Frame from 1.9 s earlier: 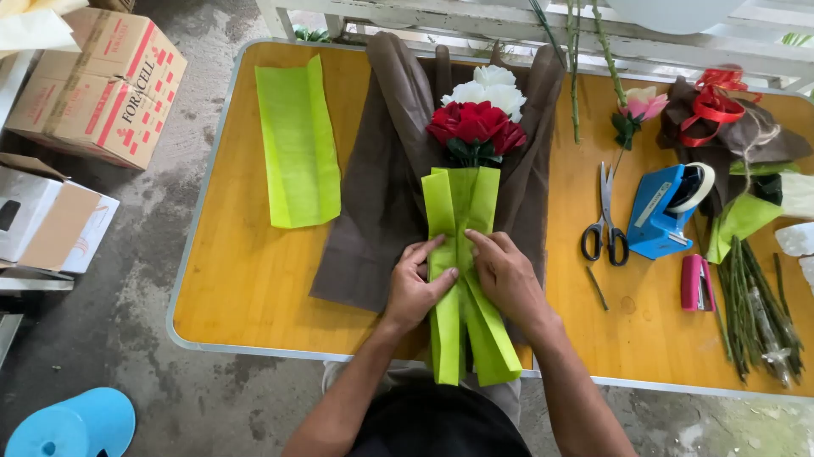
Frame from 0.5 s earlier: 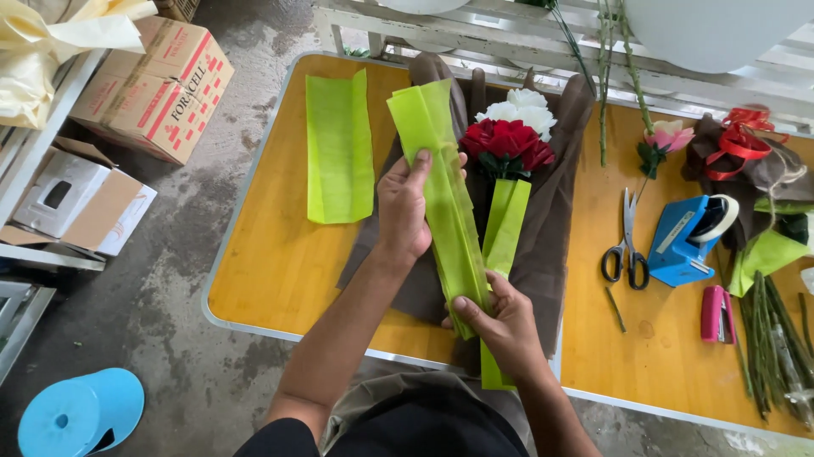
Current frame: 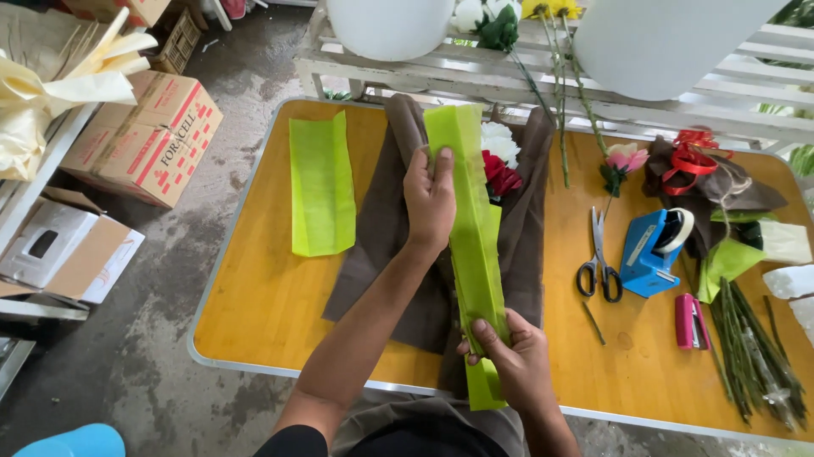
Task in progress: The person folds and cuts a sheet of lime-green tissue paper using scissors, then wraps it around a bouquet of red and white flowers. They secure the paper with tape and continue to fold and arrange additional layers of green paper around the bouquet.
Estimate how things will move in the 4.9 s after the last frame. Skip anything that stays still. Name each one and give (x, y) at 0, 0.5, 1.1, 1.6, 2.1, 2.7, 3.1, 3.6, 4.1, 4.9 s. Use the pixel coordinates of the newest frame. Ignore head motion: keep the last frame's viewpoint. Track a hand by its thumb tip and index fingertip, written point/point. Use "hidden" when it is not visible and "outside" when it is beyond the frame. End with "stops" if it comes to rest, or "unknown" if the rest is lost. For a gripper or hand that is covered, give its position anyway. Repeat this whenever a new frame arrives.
pleated lime-green paper strip: (472, 235) (505, 234) (550, 239) (559, 253) (530, 288) (504, 266) (440, 294) (416, 243) (456, 309) (391, 287)
left hand: (446, 152)/(451, 166) (476, 148)/(478, 138) (554, 205)/(550, 167) (567, 215)/(533, 152) (520, 198)/(532, 200) (506, 258)/(515, 236) (434, 213)/(447, 206) (399, 191)/(403, 204) (448, 396)/(470, 400) (399, 356)/(409, 354)
right hand: (474, 323)/(469, 325) (523, 327)/(515, 321) (534, 332)/(524, 337) (552, 347)/(582, 315) (537, 395)/(531, 378) (506, 292)/(511, 278) (429, 406)/(423, 399) (410, 404)/(409, 353) (481, 284)/(480, 240) (387, 266)/(382, 237)

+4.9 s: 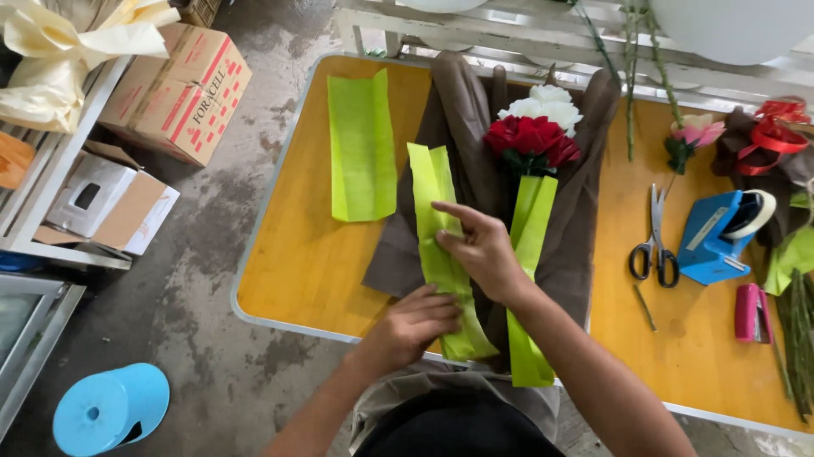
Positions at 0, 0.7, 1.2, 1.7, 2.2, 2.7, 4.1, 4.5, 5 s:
pleated lime-green paper strip: (441, 258) (387, 259) (387, 286) (389, 268) (395, 224) (394, 255) (399, 233) (402, 231) (405, 230)
left hand: (448, 328)/(458, 326) (374, 330)/(372, 337) (375, 339)/(389, 334) (372, 313)/(378, 310) (395, 211)/(400, 201) (380, 299)/(394, 295) (392, 244)/(379, 209) (398, 239)/(394, 236) (396, 231)/(398, 213)
right hand: (437, 235)/(432, 206) (372, 316)/(369, 296) (382, 259)/(391, 228) (391, 224)/(399, 200) (417, 233)/(408, 205) (389, 225)/(402, 200) (409, 226)/(408, 203) (415, 226)/(422, 200) (417, 221)/(423, 206)

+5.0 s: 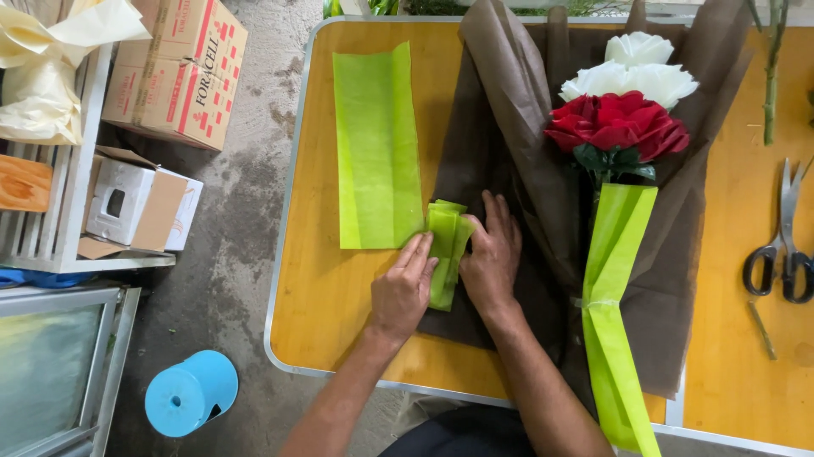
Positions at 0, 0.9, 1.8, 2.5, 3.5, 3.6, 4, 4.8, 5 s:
pleated lime-green paper strip: (445, 254) (442, 247) (447, 221) (436, 255) (446, 244) (457, 252) (591, 314) outside outside
black-handled scissors: (783, 239) (783, 239) (783, 239) (783, 239) (783, 239) (783, 239) (783, 239) (813, 273) outside
left hand: (435, 260)/(434, 236) (439, 257)/(415, 233) (426, 258)/(432, 242) (427, 283)/(402, 259) (436, 259)/(440, 244) (448, 270)/(450, 253) (589, 347)/(590, 297) outside outside
right hand: (458, 237)/(464, 220) (461, 245)/(461, 223) (433, 255)/(420, 238) (445, 239)/(434, 224) (502, 262)/(520, 228) (496, 289)/(506, 251) (615, 366)/(613, 337) (812, 300)/outside outside

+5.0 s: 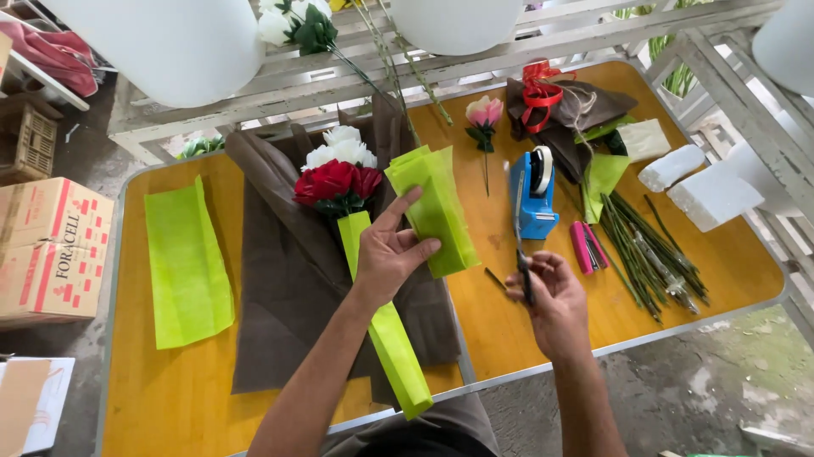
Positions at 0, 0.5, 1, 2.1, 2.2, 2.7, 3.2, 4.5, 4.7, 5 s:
pleated lime-green paper strip: (435, 211) (470, 213) (486, 242) (475, 248) (476, 248) (476, 253) (475, 256) (475, 277) stops
black-handled scissors: (521, 254) (506, 333) (503, 337) (497, 327) (498, 325) (497, 322) stops
left hand: (438, 245)/(418, 188) (471, 255)/(455, 192) (481, 281)/(475, 223) (476, 285)/(465, 228) (476, 284)/(463, 226) (479, 290)/(467, 230) (477, 292)/(466, 232) (479, 308)/(471, 252) stops
right hand: (526, 278)/(536, 258) (495, 369)/(493, 339) (492, 369)/(489, 343) (484, 356)/(490, 359) (483, 357)/(490, 358) (480, 348)/(490, 357) (477, 340)/(487, 349) (473, 336)/(485, 344) (474, 338)/(483, 343) (479, 332)/(486, 339)

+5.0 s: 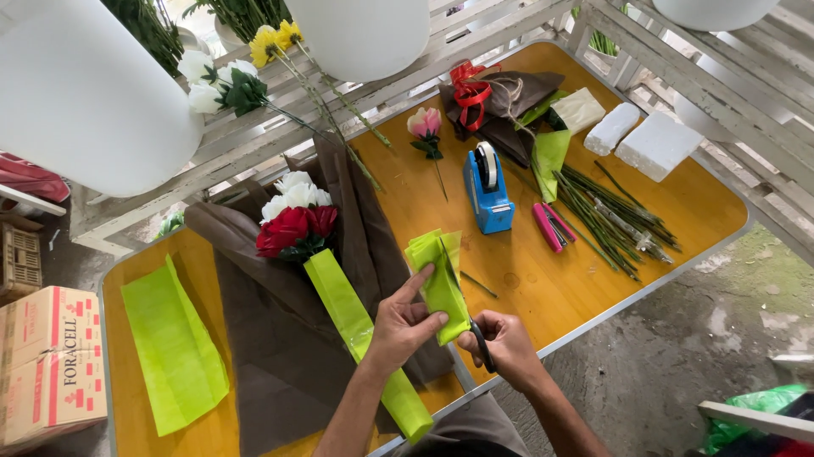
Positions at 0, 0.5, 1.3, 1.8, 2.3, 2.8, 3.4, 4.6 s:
pleated lime-green paper strip: (439, 287) (438, 286) (442, 273) (438, 288) (378, 286) (344, 309) (321, 315) (345, 284)
black-handled scissors: (468, 316) (466, 313) (463, 286) (474, 274) (467, 253) (443, 272) (468, 262) (400, 357)
left hand: (445, 314)/(433, 265) (447, 316)/(435, 268) (442, 306)/(435, 259) (437, 315)/(432, 268) (378, 304)/(364, 266) (330, 324)/(331, 292) (293, 300)/(313, 303) (327, 273)/(337, 289)
right hand: (455, 337)/(467, 341) (454, 329)/(467, 339) (453, 294)/(466, 319) (454, 280)/(470, 301) (473, 277)/(487, 264) (370, 342)/(370, 330) (494, 273)/(497, 264) (424, 391)/(429, 359)

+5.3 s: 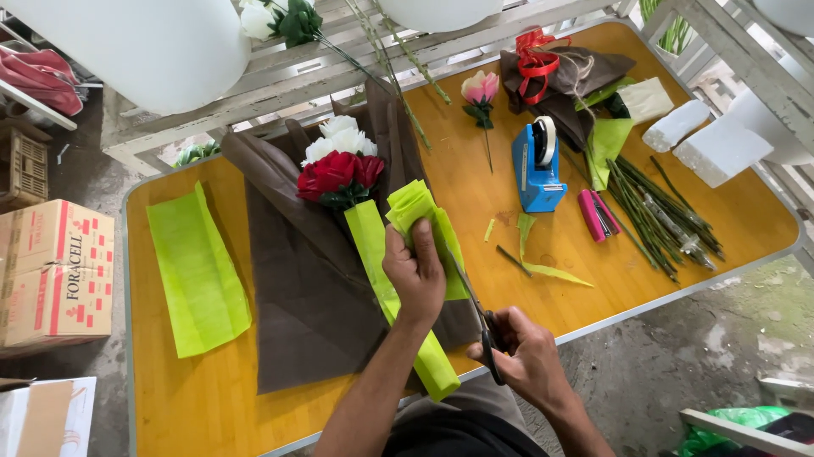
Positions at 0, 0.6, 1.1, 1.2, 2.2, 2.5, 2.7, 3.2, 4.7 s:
pleated lime-green paper strip: (432, 239) (457, 246) (475, 258) (476, 256) (488, 245) (489, 246) (464, 245) (407, 294) (376, 287)
black-handled scissors: (480, 314) (492, 309) (503, 303) (506, 302) (518, 281) (524, 271) (540, 270) (555, 273) (531, 287)
left hand: (425, 229)/(429, 240) (449, 234)/(452, 245) (468, 241)/(471, 242) (468, 239)/(472, 239) (481, 235)/(484, 242) (482, 230)/(485, 238) (448, 226)/(458, 233) (388, 271)/(399, 265) (360, 267)/(375, 267)
right hand: (467, 351)/(484, 338) (473, 346)/(492, 338) (478, 338)/(500, 335) (481, 334)/(503, 336) (490, 295)/(503, 306) (502, 284)/(513, 298) (520, 280)/(534, 294) (545, 294)/(569, 300) (449, 318)/(459, 267)

